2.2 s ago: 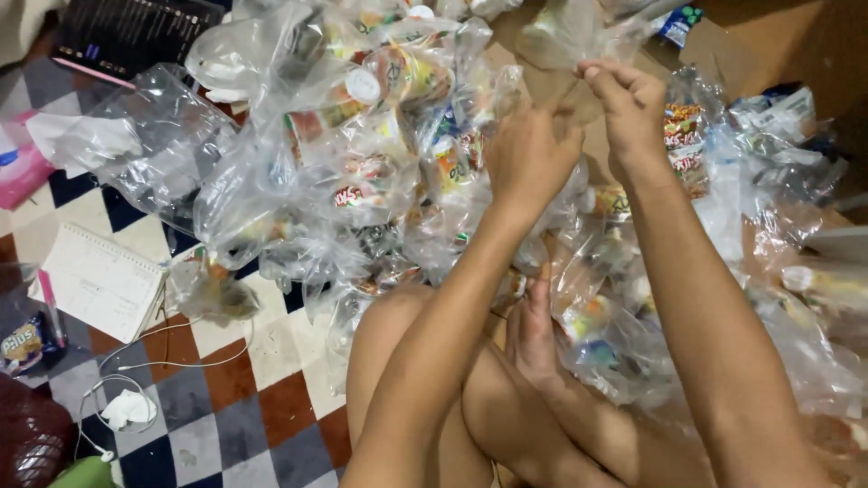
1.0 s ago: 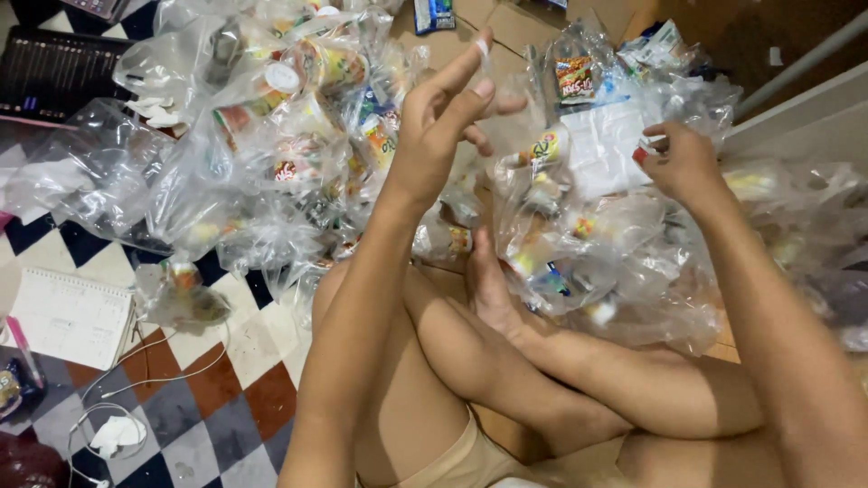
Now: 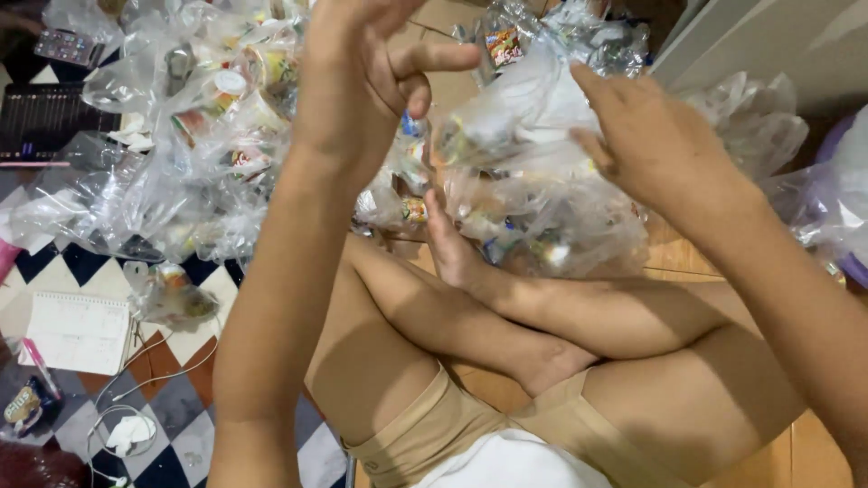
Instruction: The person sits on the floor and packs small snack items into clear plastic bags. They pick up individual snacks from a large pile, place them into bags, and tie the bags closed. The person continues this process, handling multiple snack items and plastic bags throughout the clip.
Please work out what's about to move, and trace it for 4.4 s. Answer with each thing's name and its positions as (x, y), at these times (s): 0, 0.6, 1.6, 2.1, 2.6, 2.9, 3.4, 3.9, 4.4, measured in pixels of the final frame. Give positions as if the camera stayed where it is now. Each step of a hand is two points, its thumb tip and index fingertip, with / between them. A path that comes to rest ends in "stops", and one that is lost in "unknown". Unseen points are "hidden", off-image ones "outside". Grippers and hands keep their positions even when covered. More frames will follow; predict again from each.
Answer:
clear plastic bag with drink cup: (499, 119) (595, 121) (474, 75) (457, 14) outside stops
white and green snack packet: (477, 133) (564, 143) hidden hidden hidden hidden hidden hidden hidden
clear plastic bag with yellow drink cup: hidden hidden hidden hidden outside outside outside (414, 99) (436, 164)
left hand: outside (522, 120)/(521, 79) (509, 75)/(526, 55) outside/(476, 21) (436, 4)/outside (397, 1)/(399, 5) (376, 38)/(386, 16) (417, 132)/(411, 135) (443, 215)/(440, 220)
right hand: (572, 140)/(581, 89) (616, 113)/(635, 119) (667, 198)/(676, 176) (640, 204)/(646, 180) (658, 211)/(675, 190) (657, 214)/(671, 191) (456, 198)/(416, 206) (578, 66)/(572, 47) (504, 44)/(510, 30)

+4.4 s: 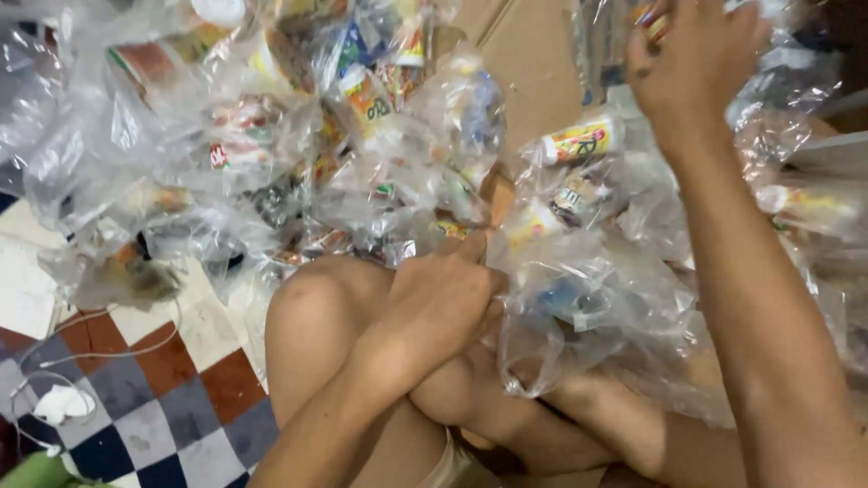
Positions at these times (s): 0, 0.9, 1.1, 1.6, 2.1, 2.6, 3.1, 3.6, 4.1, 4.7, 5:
clear plastic bag with yellow drink cup: (526, 278) (562, 421) (587, 426) (652, 423) outside hidden hidden hidden hidden hidden hidden
orange and red snack packet: (654, 22) (600, 253) (636, 266) (642, 310) hidden hidden hidden hidden hidden hidden hidden
blue Pilus snack packet: outside outside outside outside outside outside outside outside outside outside (681, 307)
clear plastic bag with small yellow bottle: hidden hidden hidden hidden hidden hidden outside outside outside (552, 54) (571, 316)
left hand: (499, 306)/(492, 305) (556, 296)/(552, 309) (576, 319)/(542, 313) (553, 431)/(523, 276) (492, 260)/(510, 242) (416, 199)/(443, 151) (409, 150)/(446, 138) (475, 172)/(491, 161) (464, 161)/(479, 151) (482, 167)/(492, 142) (555, 238)/(533, 215)
right hand: (650, 42)/(670, 25) (566, 284)/(638, 176) (589, 275)/(676, 213) (550, 316)/(622, 282) outside (743, 172)/(802, 105) outside outside outside outside (673, 254)/(661, 222)

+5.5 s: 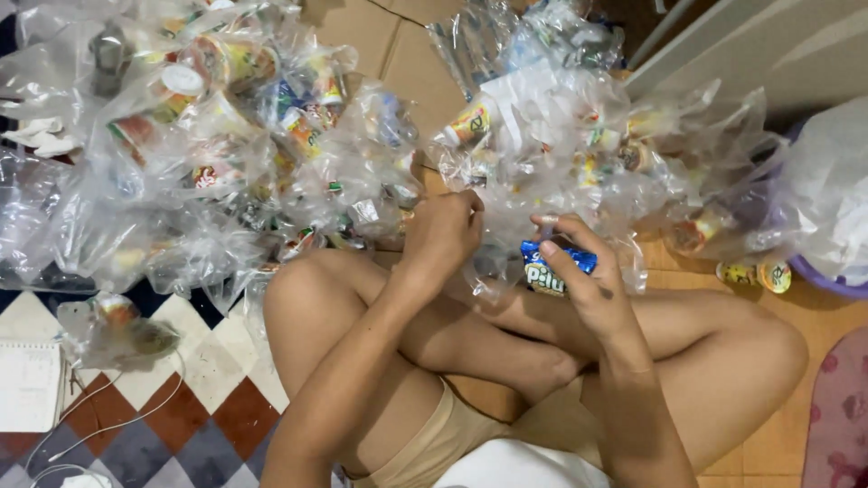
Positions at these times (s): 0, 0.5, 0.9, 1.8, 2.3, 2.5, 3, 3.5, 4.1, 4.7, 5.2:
blue Pilus snack packet: (556, 267) (645, 291) (477, 249) (509, 220) (524, 228) (518, 212) (582, 178) (661, 136) hidden hidden hidden
clear plastic bag with small yellow bottle: (505, 237) (542, 241) (479, 240) (473, 228) (484, 222) (491, 219) (518, 237) (649, 147) hidden hidden hidden
white-backed snack packet: hidden hidden hidden hidden hidden hidden hidden hidden (566, 3) outside outside
left hand: (481, 213)/(476, 210) (486, 261)/(484, 250) (451, 267)/(440, 276) (471, 284)/(470, 270) (474, 268)/(473, 265) (488, 275)/(491, 269) (529, 233)/(533, 229) (425, 194)/(434, 186) (465, 183)/(470, 180) (462, 176)/(470, 175) (427, 166)/(431, 157)
right hand: (538, 244)/(534, 223) (596, 293)/(665, 266) (478, 243)/(466, 223) (520, 205)/(520, 199) (524, 216)/(536, 200) (520, 206)/(551, 193) (518, 239)/(515, 201) (662, 185)/(661, 187) (569, 3)/outside (387, 37)/outside outside

